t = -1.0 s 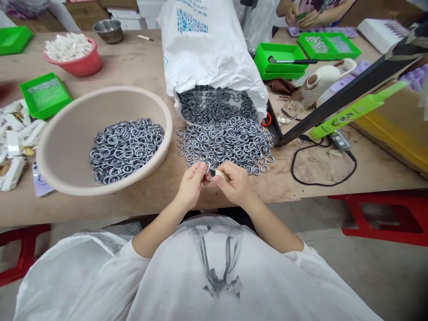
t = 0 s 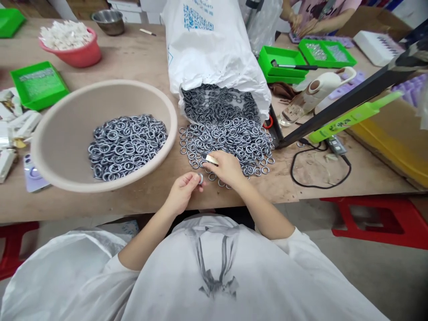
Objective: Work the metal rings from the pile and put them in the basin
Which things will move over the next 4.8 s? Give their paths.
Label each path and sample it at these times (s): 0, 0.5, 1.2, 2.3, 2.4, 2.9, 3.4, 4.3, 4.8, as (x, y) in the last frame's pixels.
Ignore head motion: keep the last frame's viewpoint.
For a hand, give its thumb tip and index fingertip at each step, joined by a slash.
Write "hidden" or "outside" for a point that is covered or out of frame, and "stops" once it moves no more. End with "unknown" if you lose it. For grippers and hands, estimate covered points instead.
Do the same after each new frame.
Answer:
small white-handled trimming knife: (211, 160) (211, 157) (213, 177) (203, 162) (203, 168) (220, 168) (212, 179) (194, 162) (222, 161)
small bunch of metal rings: (201, 178) (194, 178) (204, 174) (184, 179) (192, 175) (207, 181) (203, 181) hidden hidden
left hand: (202, 176)/(202, 183) (195, 166)/(197, 170) (208, 167)/(203, 179) (188, 173)/(190, 172) (193, 170)/(195, 174) (213, 174)/(208, 184) (209, 173)/(203, 185) (176, 176)/(180, 168) (216, 170)/(214, 179)
right hand: (202, 164)/(206, 163) (199, 162)/(203, 162) (210, 180)/(215, 186) (195, 165)/(198, 171) (195, 169)/(200, 177) (210, 168)/(209, 175) (205, 180)/(213, 189) (192, 166)/(193, 169) (217, 168)/(211, 167)

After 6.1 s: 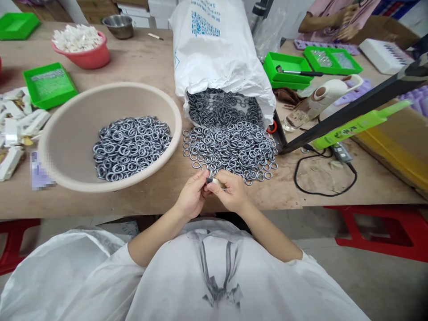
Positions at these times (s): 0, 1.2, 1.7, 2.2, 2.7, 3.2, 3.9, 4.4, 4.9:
small white-handled trimming knife: (214, 181) (223, 163) (223, 168) (215, 177) (214, 180) (212, 173) (209, 166) (221, 171) (214, 168)
small bunch of metal rings: (207, 177) (215, 168) (209, 173) (207, 172) (208, 173) (212, 184) (195, 174) (203, 180) (198, 183)
left hand: (213, 173)/(207, 179) (213, 167)/(220, 159) (211, 167)/(209, 176) (208, 165)/(207, 180) (209, 165)/(208, 175) (213, 179)/(208, 190) (193, 170)/(193, 174) (206, 174)/(202, 187) (198, 178)/(197, 188)
right hand: (208, 183)/(217, 192) (213, 162)/(217, 166) (214, 168)/(215, 174) (209, 180)/(214, 186) (206, 183)/(216, 189) (226, 156)/(230, 168) (196, 167)/(199, 173) (211, 172)/(216, 180) (206, 170)/(210, 173)

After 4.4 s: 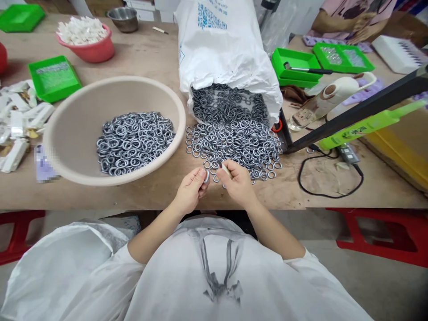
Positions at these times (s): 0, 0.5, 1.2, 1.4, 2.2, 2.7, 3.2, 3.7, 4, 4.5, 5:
small white-handled trimming knife: (224, 168) (216, 165) (214, 168) (213, 174) (218, 163) (221, 157) (245, 165) (244, 164) (235, 162) (231, 163) (232, 166)
small bunch of metal rings: (206, 177) (200, 179) (200, 187) (202, 189) (208, 197) hidden hidden hidden hidden hidden hidden
handful of metal rings: hidden hidden hidden hidden hidden hidden hidden (211, 149) (221, 163) (220, 168) (221, 177)
left hand: (209, 170)/(204, 183) (201, 174)/(199, 184) (207, 175)/(206, 183) (208, 170)/(205, 181) (213, 184)/(206, 198) (171, 152)/(171, 138) (213, 144)/(204, 132) (214, 150)/(214, 149) (224, 161)/(221, 164) (224, 172)/(220, 173) (224, 181)/(222, 183)
right hand: (214, 169)/(219, 177) (208, 167)/(213, 170) (208, 172)/(211, 180) (204, 177)/(207, 171) (220, 162)/(222, 173) (214, 157)/(217, 161) (238, 163)/(239, 167) (236, 162)/(237, 166) (224, 161)/(227, 169) (221, 164)/(220, 158) (222, 168)/(221, 170)

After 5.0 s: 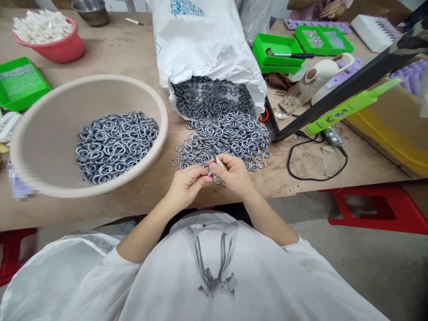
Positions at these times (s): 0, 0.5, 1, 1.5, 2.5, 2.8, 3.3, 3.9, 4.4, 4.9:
small white-handled trimming knife: (219, 162) (212, 176) (221, 154) (217, 160) (209, 169) (206, 174) (179, 162) (202, 164) (198, 174) hidden
handful of metal rings: (210, 174) (207, 171) (196, 176) (200, 167) (198, 170) (197, 173) (191, 191) (192, 172) (190, 173) (197, 194)
left hand: (213, 178)/(211, 180) (208, 179)/(208, 181) (198, 174)/(194, 174) (205, 164)/(204, 166) (202, 164)/(198, 177) (203, 167)/(197, 178) (191, 186)/(197, 182) (195, 167)/(195, 178) (193, 164)/(189, 180) (197, 183)/(190, 202)
right hand: (209, 165)/(209, 167) (209, 177)/(216, 185) (214, 155)/(219, 151) (206, 162)/(209, 167) (205, 171)/(205, 175) (200, 178)/(208, 183) (179, 167)/(180, 162) (192, 168)/(195, 169) (193, 178)/(202, 182) (201, 159)/(211, 172)

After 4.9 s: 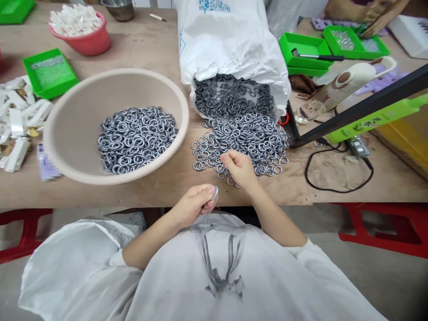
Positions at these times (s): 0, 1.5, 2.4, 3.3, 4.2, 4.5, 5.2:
small white-handled trimming knife: hidden (214, 180) (201, 162) (210, 179) (208, 167) (213, 169) (211, 180)
handful of metal rings: (214, 193) (205, 180) (182, 187) (201, 181) (183, 181) (200, 180) (202, 182)
left hand: (216, 182)/(206, 199) (209, 171)/(203, 182) (186, 178)/(192, 174) (207, 167)/(204, 180) (188, 171)/(190, 168) (202, 169)/(204, 175) (208, 171)/(203, 181)
right hand: (219, 157)/(227, 172) (206, 183)/(220, 190) (200, 164)/(200, 168) (205, 182)/(212, 184) (207, 169)/(207, 170) (204, 171)/(207, 176) (204, 185)/(214, 189)

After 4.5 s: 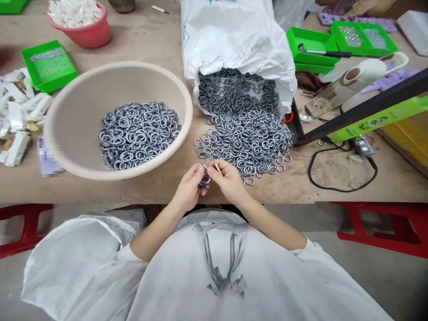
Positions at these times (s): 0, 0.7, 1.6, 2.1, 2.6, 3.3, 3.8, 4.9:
small white-handled trimming knife: (216, 166) (214, 178) (210, 162) (216, 166) (213, 177) (214, 159) (222, 168) (216, 177)
handful of metal rings: (203, 177) (205, 179) (196, 180) (208, 185) (204, 187) (184, 185) (200, 181) (208, 186)
left hand: (206, 165)/(207, 172) (212, 168)/(206, 178) (199, 167)/(198, 173) (213, 171)/(210, 181) (209, 174)/(204, 183) (187, 174)/(191, 171) (205, 163)/(206, 170) (216, 169)/(210, 179)
right hand: (207, 168)/(210, 173) (207, 183)/(217, 187) (200, 163)/(203, 168) (211, 171)/(208, 166) (209, 181)/(218, 188) (213, 161)/(216, 160) (209, 172)/(211, 172) (212, 181)/(218, 185)

